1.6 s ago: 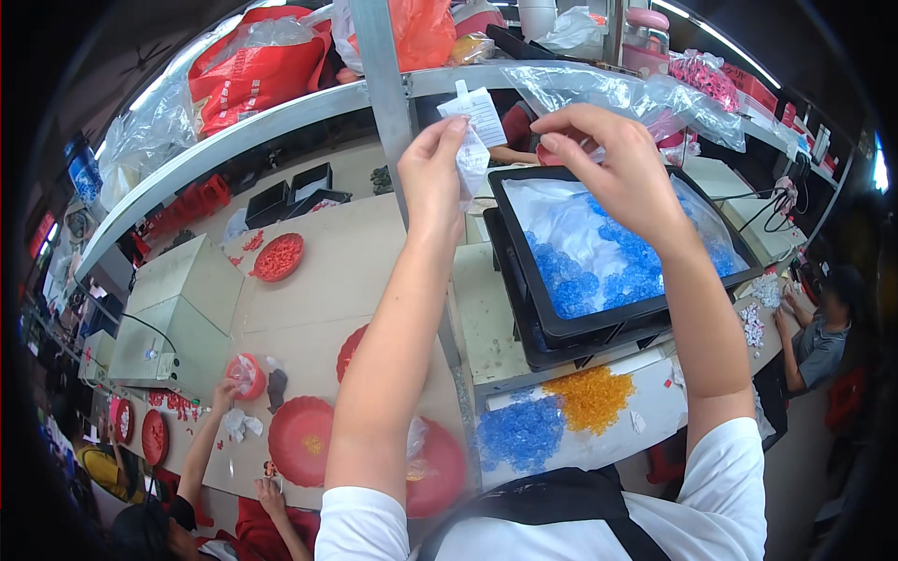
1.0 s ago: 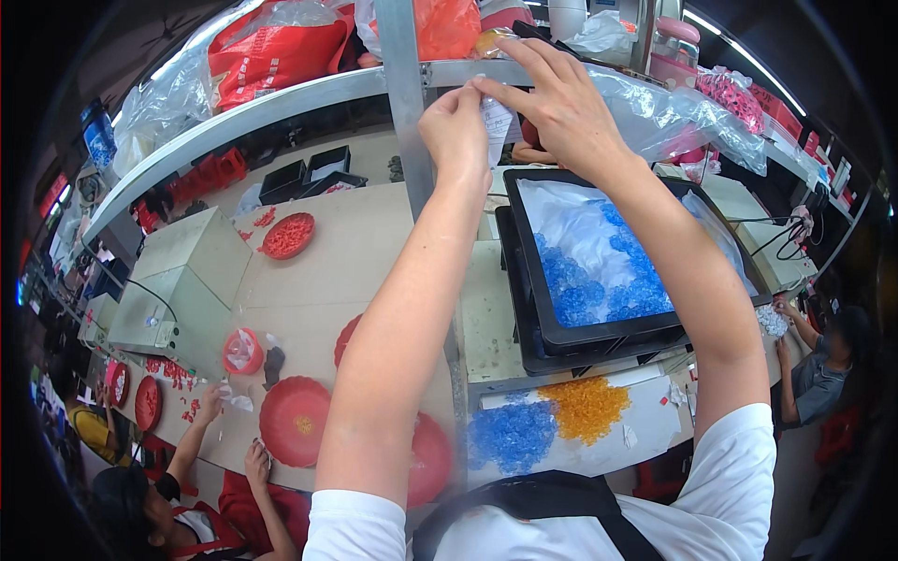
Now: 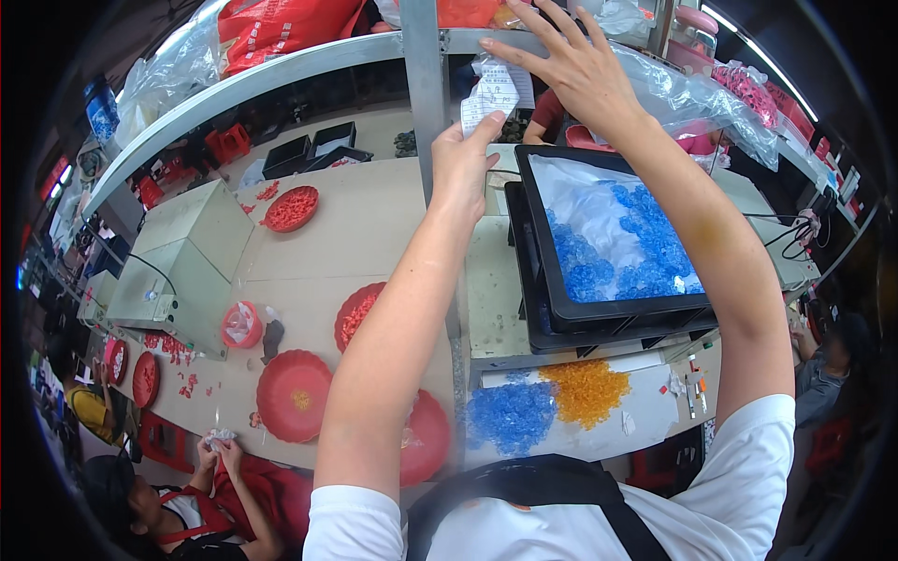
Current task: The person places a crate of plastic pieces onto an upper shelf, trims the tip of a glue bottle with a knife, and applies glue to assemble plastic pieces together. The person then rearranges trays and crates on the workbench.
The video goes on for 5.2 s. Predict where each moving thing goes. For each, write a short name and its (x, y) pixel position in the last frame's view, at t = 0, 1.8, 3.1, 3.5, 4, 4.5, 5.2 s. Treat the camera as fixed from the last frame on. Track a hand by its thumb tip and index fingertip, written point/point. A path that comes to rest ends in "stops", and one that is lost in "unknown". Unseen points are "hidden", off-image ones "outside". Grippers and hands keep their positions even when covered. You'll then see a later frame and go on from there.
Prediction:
white printed paper slip: (491, 95) (437, 83) (437, 83) (437, 83) hidden hidden hidden
whitish plastic bag: hidden (231, 81) outside hidden hidden hidden hidden
large red tote bag: (288, 25) (288, 25) (289, 15) (322, 31) hidden hidden hidden
left hand: (499, 113)/(495, 115) (172, 142)/(178, 94) (289, 1)/outside (308, 18)/(283, 1) (501, 450)/(511, 435) (511, 439)/(515, 423) (510, 451)/(507, 446)
right hand: (530, 74)/(485, 34) (505, 410)/(475, 398) (329, 22)/outside (375, 64)/(355, 41) (705, 440)/(706, 432) (611, 508)/(613, 506) (628, 428)/(631, 417)

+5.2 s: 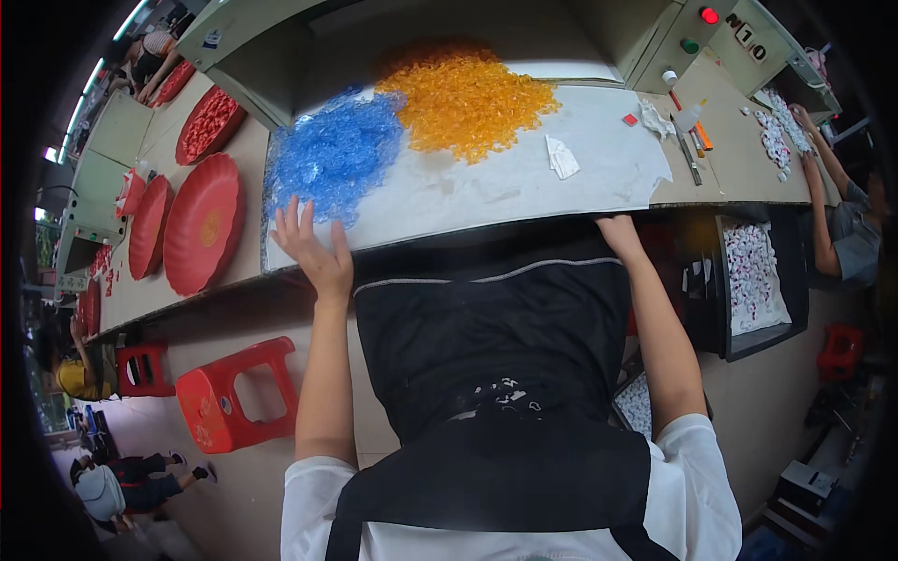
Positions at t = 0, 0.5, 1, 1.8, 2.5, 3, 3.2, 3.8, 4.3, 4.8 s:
slim metal knife: (688, 154) (688, 154) (688, 154) (688, 154) (688, 154) (688, 154) (688, 154) (688, 154) (682, 124) (722, 148)
left hand: (336, 222)/(308, 202) (378, 322)/(348, 306) (335, 365)/(347, 374) (423, 297)/(425, 302) (335, 309)/(341, 309) (306, 287)/(313, 284) (297, 305)/(300, 300) (472, 235)/(488, 187) (590, 195)/(612, 160) (640, 114)/(646, 111)
right hand: (588, 211)/(594, 198) (557, 216)/(564, 224) (580, 241)/(580, 239) (585, 328)/(587, 324) (609, 330)/(607, 317) (577, 251)/(566, 230) (478, 165)/(470, 121) (545, 190)/(552, 150) (668, 140)/(672, 123) (729, 178)/(730, 161)

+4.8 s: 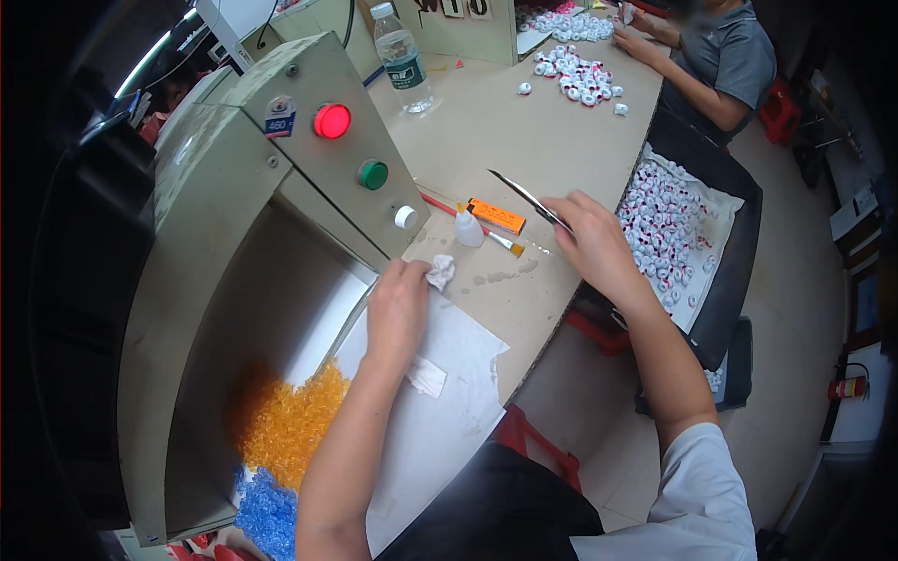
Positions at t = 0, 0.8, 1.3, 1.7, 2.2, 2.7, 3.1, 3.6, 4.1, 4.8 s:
crumpled white tissue: (441, 271) (439, 220) (438, 183) (438, 183) (449, 193) (376, 467) (367, 489) (359, 499) (354, 503) (368, 521)
slim metal knife: (530, 201) (476, 165) (489, 173) stops
small glue bottle with yellow nozzle: (469, 229) (469, 229) (499, 242) (558, 334) (541, 351) (447, 453) (411, 529) (387, 522) (398, 542) (407, 559)
small flat orange box: (497, 215) (469, 179) (477, 180) stops
thin red-handled brush: (473, 226) (461, 190) (472, 191) stops
left hand: (421, 282)/(424, 269) (427, 138)/(432, 130) (387, 290)/(393, 274) (442, 249)/(438, 246) (424, 197)/(412, 202) (377, 485)/(380, 481) (366, 512)/(374, 511) (364, 517)/(365, 509) (349, 520)/(346, 503) (372, 541)/(372, 529)
right hand: (566, 229)/(550, 206) (492, 194)/(479, 171) (491, 255)/(484, 230) (548, 333)/(534, 301) (524, 351)/(512, 320) (428, 445)/(411, 428) (393, 518)/(388, 514) (380, 525)/(380, 515) (375, 531)/(381, 530) (385, 545)/(388, 551)

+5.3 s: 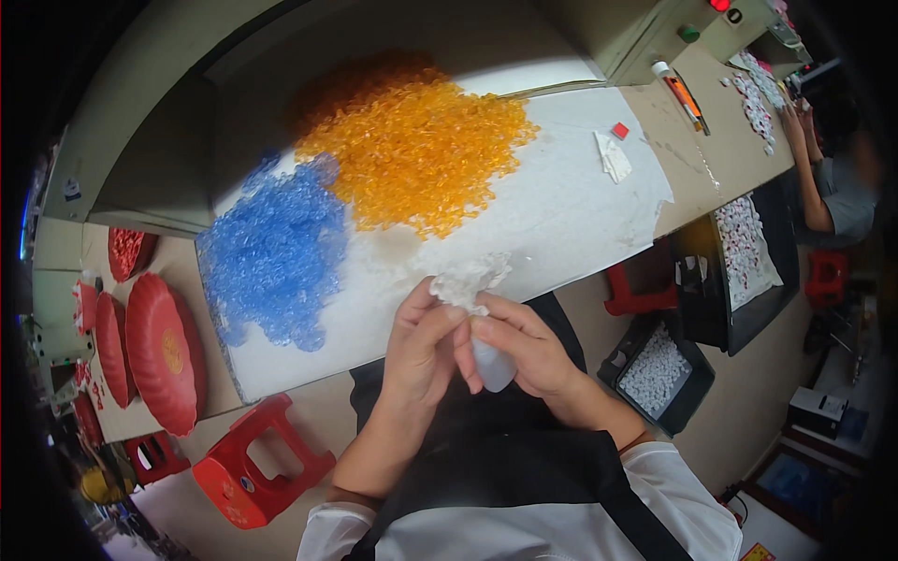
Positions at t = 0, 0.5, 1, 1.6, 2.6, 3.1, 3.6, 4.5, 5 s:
crumpled white tissue: (469, 280) (471, 284) (462, 270) (460, 275) (508, 191) (656, 79) (664, 114) stops
slim metal knife: (692, 101) (692, 101) (692, 101) (692, 101) (692, 101) (692, 101) (692, 101) (604, 312) (585, 321)
small glue bottle with yellow nozzle: (491, 358) (499, 356) (479, 315) (488, 311) (527, 354) (634, 275) (610, 218) (546, 341) (520, 369)
left hand: (451, 308)/(464, 277) (454, 303)/(457, 293) (444, 290)/(435, 288) (455, 300)/(451, 294) (493, 196)/(501, 198) (651, 94)/(647, 90) (622, 246)/(616, 186) (560, 303)/(573, 305) (535, 325)/(543, 335)
right hand: (478, 321)/(463, 343) (488, 318)/(472, 341) (469, 310)/(465, 300) (481, 305)/(473, 300) (521, 323)/(502, 340) (634, 272)/(616, 265) (659, 176)/(647, 160) (618, 324)/(599, 298) (607, 333)/(573, 311)

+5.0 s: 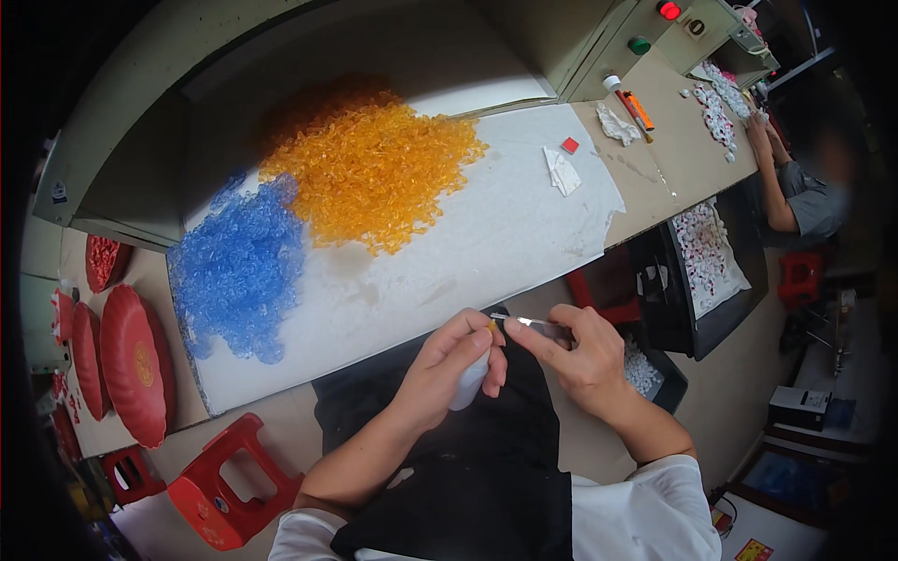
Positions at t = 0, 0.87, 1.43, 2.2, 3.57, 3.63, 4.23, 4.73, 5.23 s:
slim metal knife: (537, 327) (525, 302) (534, 276) (540, 316) (538, 336) (544, 322) (547, 316) (582, 275) (606, 206)
small glue bottle with yellow nozzle: (471, 374) (488, 356) (484, 346) (477, 366) (480, 380) (481, 379) (483, 374) (493, 366) (484, 347)
left hand: (484, 330)/(494, 341) (502, 302)/(509, 314) (496, 292)/(508, 310) (492, 324)/(513, 342) (495, 332)/(505, 343) (496, 335)/(503, 342) (491, 331)/(504, 352) (499, 325)/(511, 348) (492, 300)/(502, 308)
right hand: (561, 338)/(522, 315) (557, 302)/(536, 282) (558, 291)/(539, 266) (556, 333)/(521, 316) (565, 337)/(535, 313) (558, 340)/(526, 320) (562, 334)/(534, 307) (591, 304)/(569, 268) (644, 105)/(630, 101)

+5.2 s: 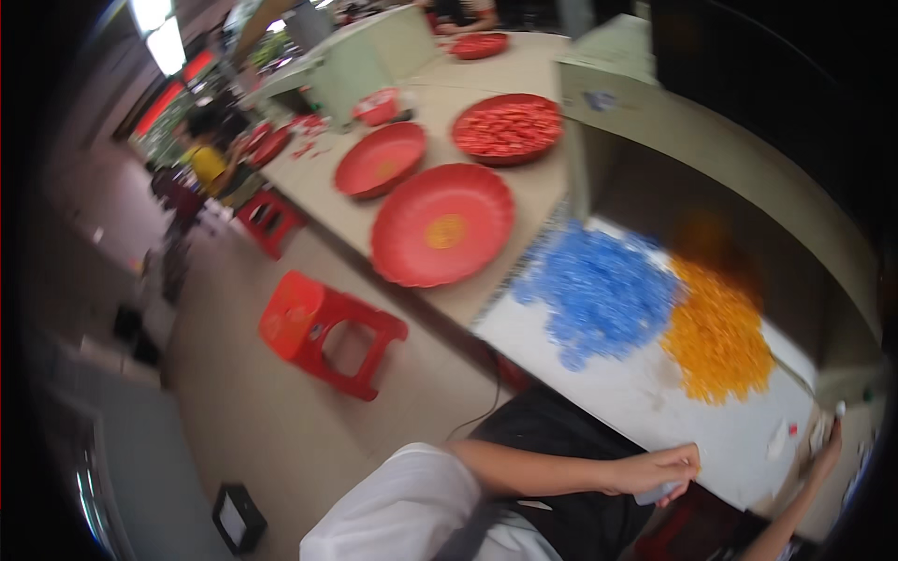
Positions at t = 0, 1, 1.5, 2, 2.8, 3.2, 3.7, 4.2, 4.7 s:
crumpled white tissue: (818, 436) (685, 458) (829, 445) (812, 448) stops
slim metal knife: (773, 476) (827, 431) stops
small glue bottle with yellow nozzle: (659, 489) (666, 462) (650, 463) (665, 435) (673, 477) (628, 453) (634, 407) (686, 439) (689, 438)
blue translucent plastic flower piece: hidden hidden hidden hidden (560, 352) (560, 352) (566, 359) (632, 388) (630, 392)
left hand: (694, 470)/(690, 479) (677, 455)/(675, 457) (676, 448)/(674, 454) (682, 414)/(678, 424) (679, 489)/(685, 486) (608, 460)/(628, 434) (554, 375)/(566, 353) (599, 402)/(611, 397) (606, 403)/(624, 378)
right hand: (840, 427)/(836, 416) (688, 461)/(693, 450) (825, 446)/(833, 444) (613, 520)/(616, 511) (671, 525)/(678, 515) (602, 452)/(623, 428) (611, 409)/(629, 387) (668, 439)/(690, 415) (678, 445)/(701, 418)

